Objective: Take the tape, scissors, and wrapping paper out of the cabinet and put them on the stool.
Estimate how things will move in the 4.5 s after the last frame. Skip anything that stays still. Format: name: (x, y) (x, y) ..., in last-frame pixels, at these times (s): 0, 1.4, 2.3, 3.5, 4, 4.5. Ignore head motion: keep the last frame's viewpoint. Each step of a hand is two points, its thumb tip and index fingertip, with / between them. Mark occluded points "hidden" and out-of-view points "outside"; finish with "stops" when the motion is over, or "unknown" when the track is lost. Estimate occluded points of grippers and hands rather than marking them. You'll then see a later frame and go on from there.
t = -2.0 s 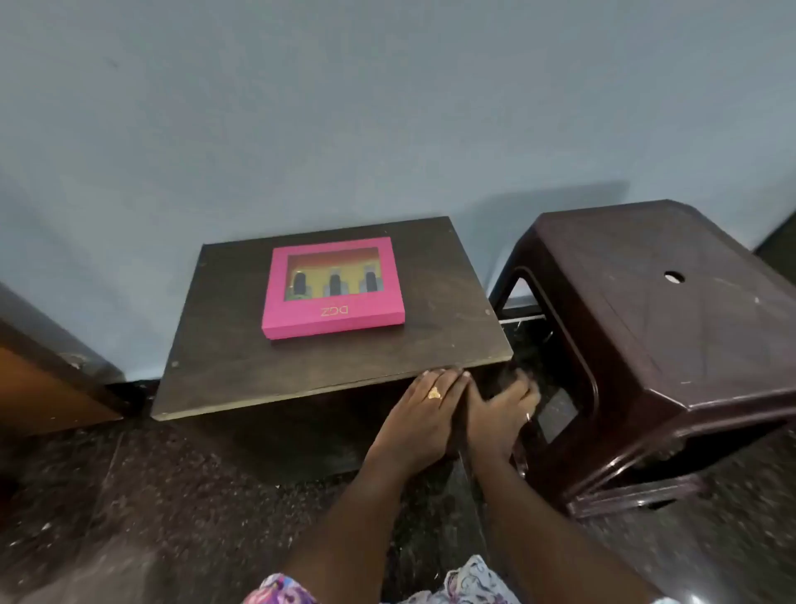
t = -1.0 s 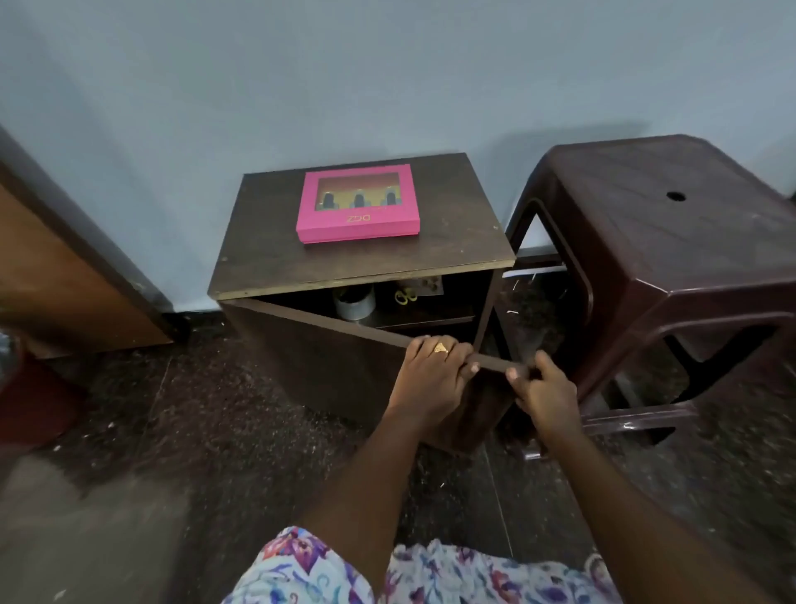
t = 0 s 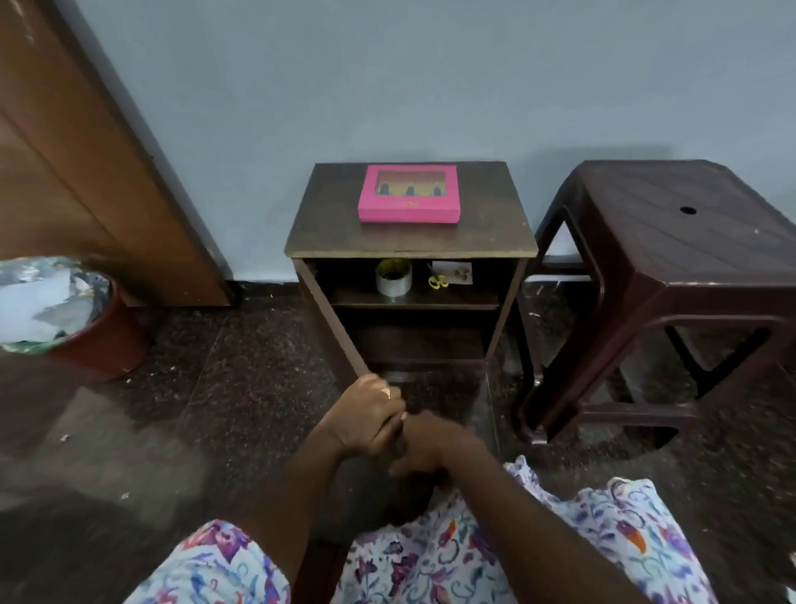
dark wooden cabinet door: (342, 361) (344, 392) stops
roll of clear tape: (394, 278) (400, 280) (570, 272) (673, 222) stops
yellow-handled scissors: (438, 280) (435, 283) (622, 289) (722, 255) stops
small white gift card: (453, 273) (453, 273) (453, 273) (453, 273) (455, 276) (447, 303)
left hand: (409, 412)/(393, 422) (406, 287)/(402, 268) (575, 279)/(579, 270) (456, 314)/(462, 311) unknown
right hand: (393, 468)/(403, 445) (433, 283)/(444, 274) (609, 298)/(642, 291) (512, 323)/(516, 319) (423, 314)/(440, 271) (447, 317)/(442, 315)

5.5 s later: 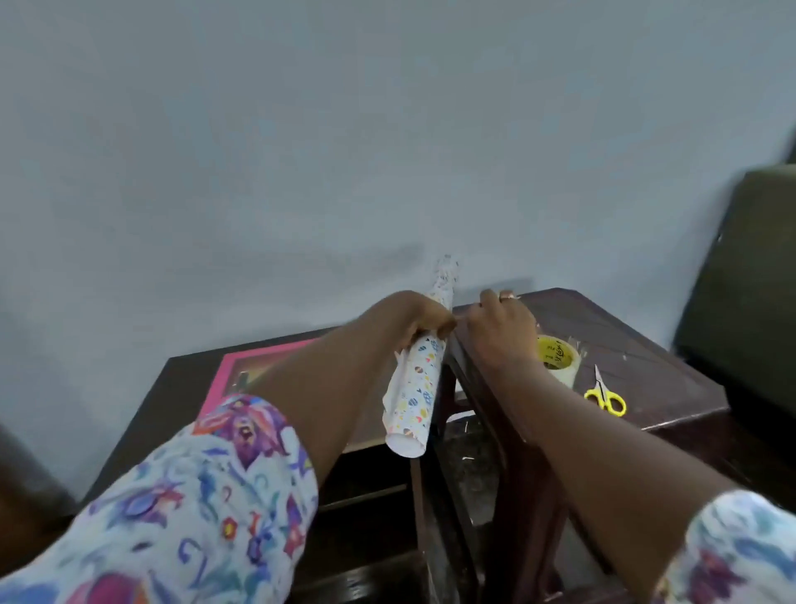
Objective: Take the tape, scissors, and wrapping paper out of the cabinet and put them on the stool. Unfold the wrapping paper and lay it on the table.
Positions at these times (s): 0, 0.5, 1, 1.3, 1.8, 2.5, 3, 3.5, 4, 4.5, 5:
dark wooden cabinet door: outside outside outside outside outside (255, 527) (366, 455) stops
patterned wrapping paper: (423, 361) (523, 316) (513, 330) (513, 330) (513, 330) (513, 330) (513, 330) (513, 330) (501, 345) (460, 347) (316, 361)
left hand: (442, 339)/(435, 340) (515, 329)/(497, 311) (438, 339)/(451, 341) (145, 598)/(201, 586) outside (301, 494)/(329, 477) (309, 485)/(321, 429) (353, 299)/(355, 289) (508, 329)/(483, 328) (443, 316)/(437, 317) (270, 318)/(265, 317)
right hand: (488, 332)/(488, 323) (559, 331)/(562, 320) (452, 355)/(448, 349) outside outside (372, 487)/(355, 472) (338, 473)/(334, 474) (358, 328)/(359, 322) (538, 309)/(532, 309) (503, 323)/(479, 309) (355, 353)/(335, 343)

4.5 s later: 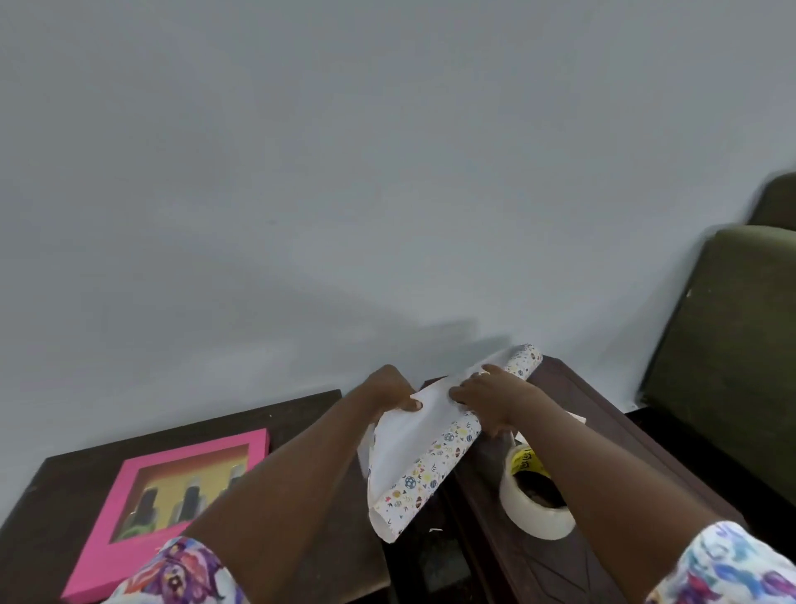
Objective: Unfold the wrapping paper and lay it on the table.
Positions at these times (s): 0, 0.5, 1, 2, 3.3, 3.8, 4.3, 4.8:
patterned wrapping paper: (435, 442) (248, 482) (183, 524) (122, 527) (102, 564) (132, 556) (130, 584) (124, 577)
left hand: (416, 408)/(407, 406) (182, 430)/(177, 425) (92, 474)/(98, 465) outside outside outside (96, 499)/(104, 488) (321, 548)/(307, 541)
right hand: (488, 420)/(458, 397) (301, 481)/(275, 463) (243, 556)/(194, 522) (270, 536)/(239, 532) (341, 486)/(329, 495) (332, 481)/(337, 484) (323, 503)/(323, 511) (331, 524)/(334, 526)

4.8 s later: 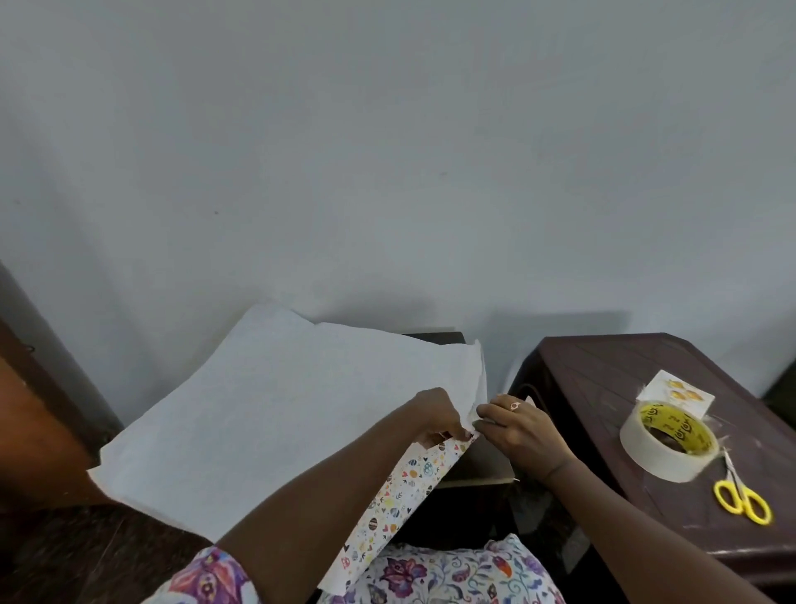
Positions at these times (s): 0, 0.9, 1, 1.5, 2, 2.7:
patterned wrapping paper: (323, 423) (335, 427) (335, 420) (310, 413) (319, 414) (419, 431)
left hand: (467, 438)/(455, 431) (476, 418)/(471, 424) (469, 409)/(467, 417) (448, 405)/(448, 416) (439, 384)/(438, 377) (209, 242)/(201, 248)
right hand: (481, 420)/(477, 425) (496, 428)/(493, 434) (493, 431)/(487, 436) (459, 468)/(454, 454) (460, 475)/(458, 467) (537, 421)/(518, 429)

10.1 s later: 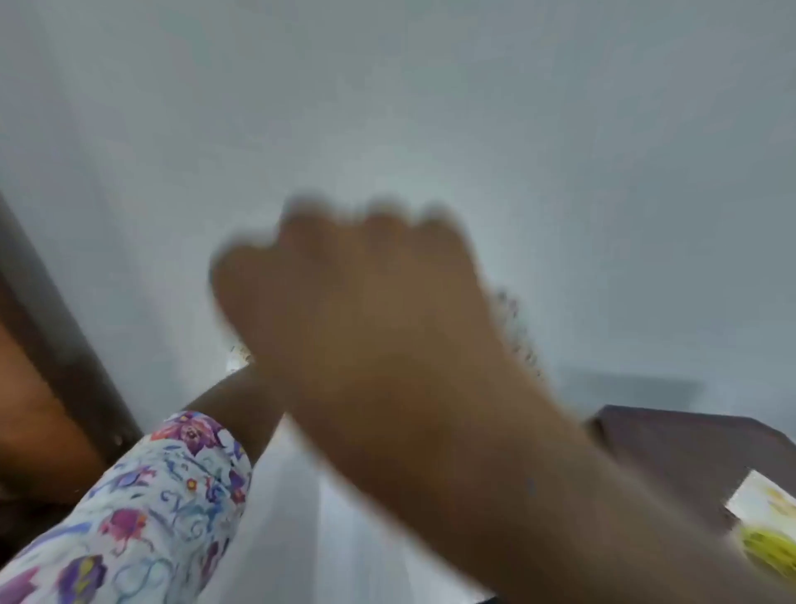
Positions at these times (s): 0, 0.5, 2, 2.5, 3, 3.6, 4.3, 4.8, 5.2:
patterned wrapping paper: (435, 438) (392, 494) (382, 507) (378, 504) (364, 514) (361, 502) (360, 508) (362, 476) (367, 451)
patterned wrapping paper: hidden (174, 506) (211, 505) (211, 505) (166, 565) (156, 532) stops

